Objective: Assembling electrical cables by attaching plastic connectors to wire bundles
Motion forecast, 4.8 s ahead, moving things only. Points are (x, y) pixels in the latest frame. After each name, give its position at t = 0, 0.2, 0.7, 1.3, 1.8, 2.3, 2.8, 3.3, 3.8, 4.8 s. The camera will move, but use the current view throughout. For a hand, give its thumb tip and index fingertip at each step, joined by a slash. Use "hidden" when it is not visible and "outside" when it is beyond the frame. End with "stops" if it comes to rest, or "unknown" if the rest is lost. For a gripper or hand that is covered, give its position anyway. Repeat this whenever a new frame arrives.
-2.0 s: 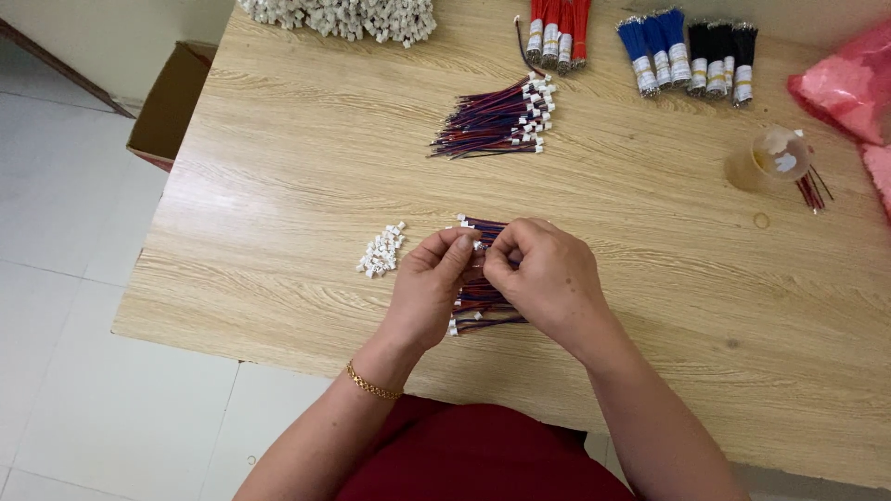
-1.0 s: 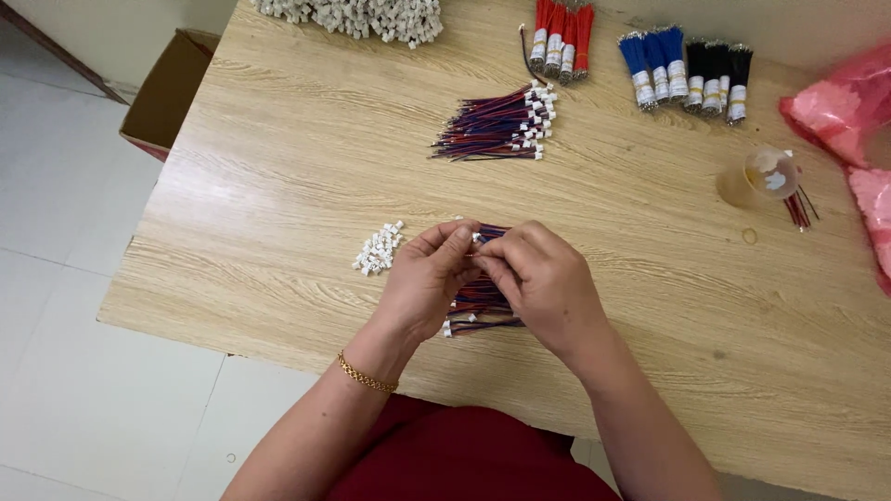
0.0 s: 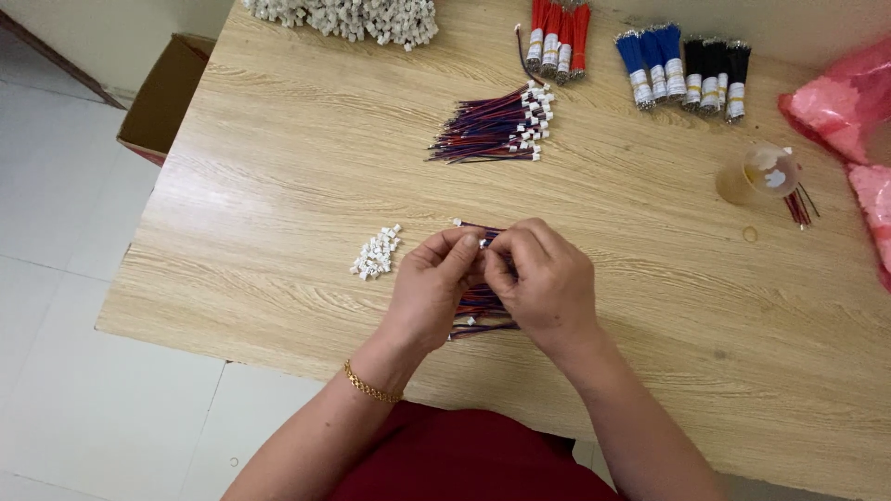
bunch of red and blue cables with white connectors on both ends: (482, 298) (482, 298) (482, 298) (482, 298) (482, 298) (482, 298) (482, 298) (494, 271) (688, 277) (719, 286)
bunch of red and blue cables with white connectors on one end: (493, 127) (493, 127) (493, 127) (493, 127) (493, 127) (493, 127) (493, 127) (493, 127) (493, 127) (510, 204)
red and blue cable with white connector: (490, 246) (489, 244) (500, 223) (500, 223) hidden hidden hidden hidden hidden hidden
small white plastic connector: (483, 242) (482, 244) (459, 218) (459, 218) hidden hidden hidden hidden hidden hidden
red and blue cable with white connector: hidden hidden hidden (496, 150) (519, 205) (513, 237) (490, 241) (443, 228) (468, 243) (485, 224)
left hand: (471, 237)/(480, 234) (477, 240)/(484, 238) (458, 249)/(461, 238) (459, 244)/(466, 236) (515, 203)/(516, 187) (472, 242)/(479, 232) (486, 241)/(493, 243) (436, 236)/(439, 233) (461, 247)/(467, 251) (477, 229)/(481, 226)
right hand: (493, 246)/(498, 254) (489, 248)/(493, 254) (540, 164)/(550, 156) (519, 146)/(524, 140) (525, 211)/(521, 199) (559, 244)/(558, 237) (513, 254)/(518, 236) (482, 305)/(475, 240) (668, 291)/(700, 248) (509, 187)/(520, 165)

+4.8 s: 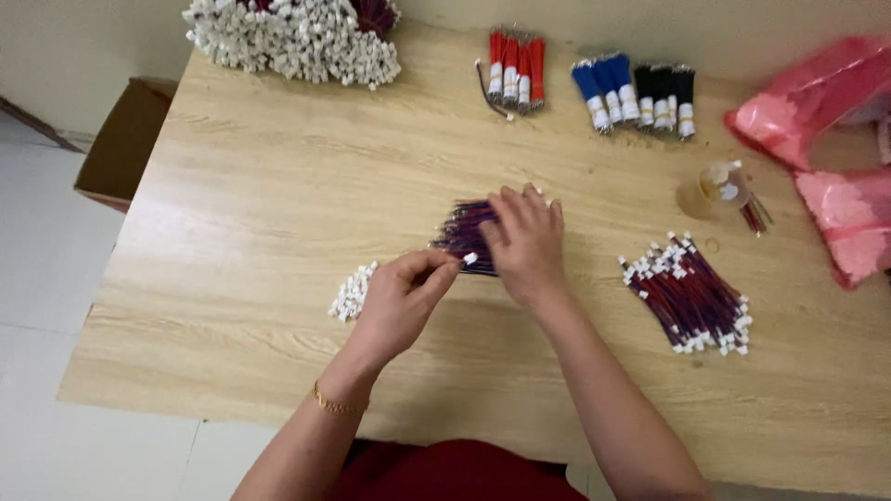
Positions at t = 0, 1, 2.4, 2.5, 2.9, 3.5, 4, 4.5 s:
red and blue cable with white connector: (461, 260) (486, 280) (475, 301) (493, 289) (489, 287) (490, 296) (487, 309) (483, 305)
left hand: (454, 266)/(457, 262) (467, 283)/(469, 277) (466, 303)/(465, 295) (438, 297)/(436, 274) (381, 270)/(366, 264) (428, 275)/(429, 266) (457, 284)/(472, 280) (460, 285)/(476, 281)
right hand: (482, 220)/(491, 196) (502, 281)/(503, 261) (483, 300)/(480, 297) (497, 293)/(493, 291) (491, 288)/(489, 286) (492, 300)/(494, 300) (492, 307)/(496, 310) (489, 305)/(494, 311)

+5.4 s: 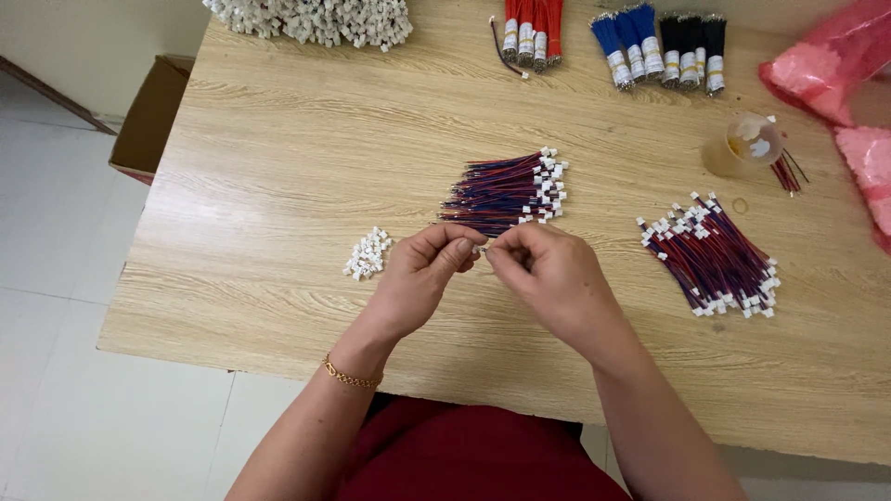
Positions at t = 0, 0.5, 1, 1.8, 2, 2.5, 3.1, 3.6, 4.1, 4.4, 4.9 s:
red and blue cable with white connector: (487, 250) (489, 251) (494, 253) (490, 255) (483, 254) (489, 244) (489, 249) (477, 261) (496, 290) stops
left hand: (466, 240)/(480, 235) (472, 240)/(483, 233) (486, 245)/(497, 238) (483, 238)/(492, 232) (477, 242)/(484, 233) (468, 234)/(478, 229) (471, 240)/(480, 233) (469, 250)/(478, 244) (457, 271)/(461, 269) (456, 276)/(461, 266) (468, 247)/(471, 221)
right hand: (493, 255)/(493, 257) (495, 250)/(500, 253) (501, 252)/(501, 254) (500, 248)/(502, 254) (489, 247)/(487, 250) (492, 255)/(494, 257) (495, 251)/(499, 262) (484, 258)/(487, 263) (547, 253)/(549, 245) (529, 238)/(530, 228) (535, 230)/(537, 221)

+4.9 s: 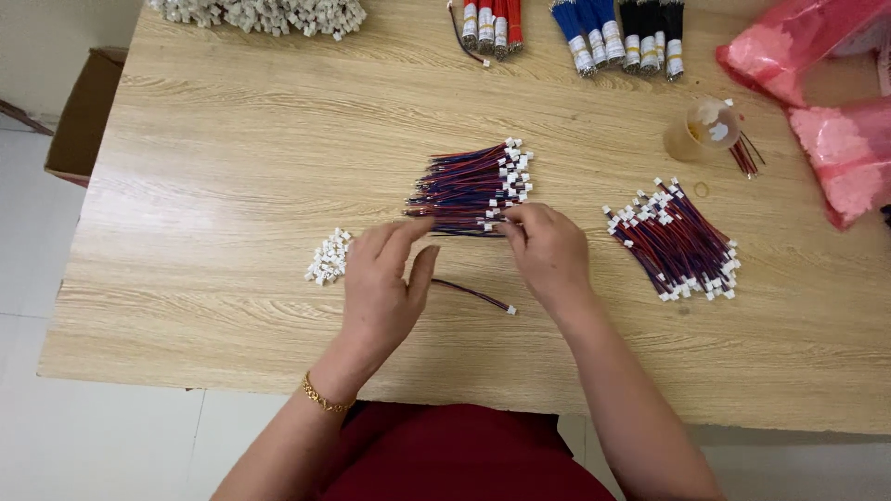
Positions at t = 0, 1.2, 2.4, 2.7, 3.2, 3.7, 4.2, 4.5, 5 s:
red and blue cable with white connector: (462, 225) (479, 247) (448, 254) (443, 268) (457, 268) (454, 267) (451, 275) (451, 279) (447, 281)
small white plastic connector: hidden hidden hidden hidden hidden hidden (432, 259) (434, 265) (444, 277)
left hand: (434, 248)/(436, 221) (419, 255)/(426, 254) (437, 254)/(441, 253) (436, 269)/(439, 266) (354, 254)/(348, 234) (357, 247)/(357, 240) (427, 261)/(431, 246) (438, 270)/(438, 254) (436, 274)/(440, 269)
right hand: (503, 225)/(505, 216) (510, 258)/(517, 224) (466, 257)/(463, 258) (455, 271)/(445, 264) (462, 273)/(460, 273) (456, 272)/(457, 273) (453, 282)/(457, 281) stops

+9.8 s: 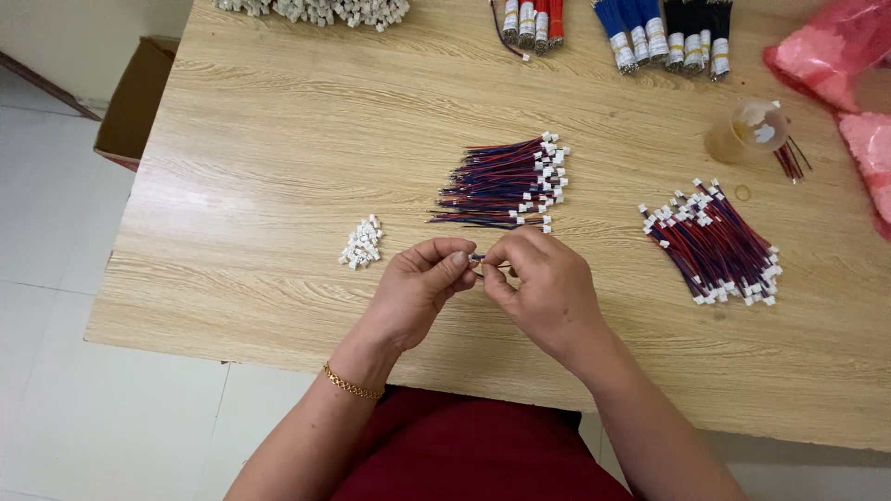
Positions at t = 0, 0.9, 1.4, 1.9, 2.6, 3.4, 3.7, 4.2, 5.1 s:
red and blue cable with white connector: (483, 260) (499, 278) (499, 278) (499, 278) (499, 278) hidden hidden hidden hidden
small white plastic connector: (472, 257) (457, 269) (457, 269) (457, 269) (457, 269) hidden hidden hidden hidden
red and blue cable with white connector: hidden (477, 217) (474, 213) (497, 232) (512, 250) (481, 257) stops
left hand: (464, 255)/(470, 247) (449, 264)/(455, 255) (456, 254)/(461, 243) (498, 240)/(500, 210) (450, 257)/(457, 261) (470, 255)/(478, 257) (472, 254)/(475, 250) (468, 250)/(475, 250) (465, 252)/(478, 247)
right hand: (489, 260)/(494, 270) (520, 224)/(525, 215) (503, 221)/(509, 207) (508, 237)/(506, 226) (567, 250)/(572, 239) (492, 265)/(493, 263) (492, 259)/(491, 258) stops

